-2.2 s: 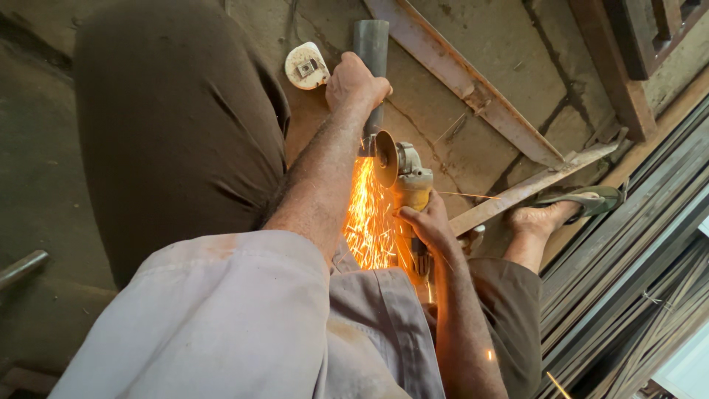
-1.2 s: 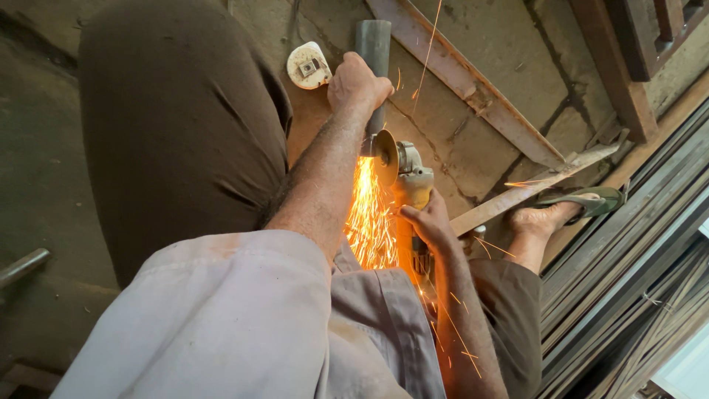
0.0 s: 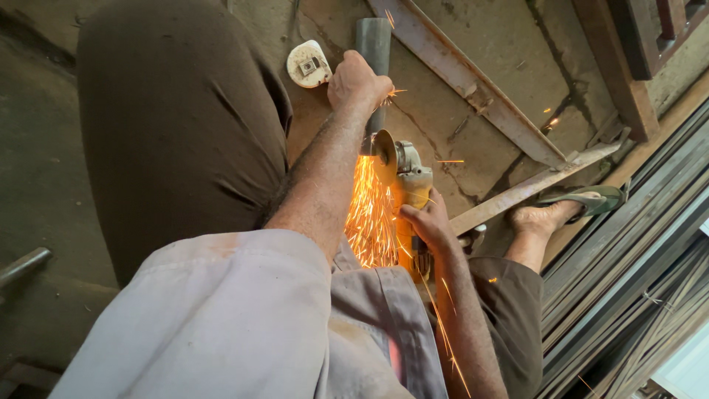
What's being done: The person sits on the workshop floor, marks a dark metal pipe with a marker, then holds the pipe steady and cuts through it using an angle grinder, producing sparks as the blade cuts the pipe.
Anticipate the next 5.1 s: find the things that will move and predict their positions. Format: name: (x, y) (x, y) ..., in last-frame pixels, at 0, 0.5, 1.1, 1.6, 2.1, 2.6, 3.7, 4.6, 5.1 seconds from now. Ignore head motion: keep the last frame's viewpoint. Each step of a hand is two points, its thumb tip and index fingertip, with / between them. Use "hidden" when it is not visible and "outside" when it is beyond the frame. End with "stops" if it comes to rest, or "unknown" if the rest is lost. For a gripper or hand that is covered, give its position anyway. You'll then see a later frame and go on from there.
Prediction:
yellow angle grinder: (414, 201) (413, 201) (413, 201) (412, 226) (409, 222) (412, 215) stops
right hand: (400, 209)/(406, 187) (400, 209)/(406, 187) (398, 208)/(404, 186) (398, 235)/(407, 215) (395, 232)/(405, 211) (397, 227)/(408, 206) (397, 219)/(408, 200) (404, 225)/(414, 205) (401, 224)/(411, 201)

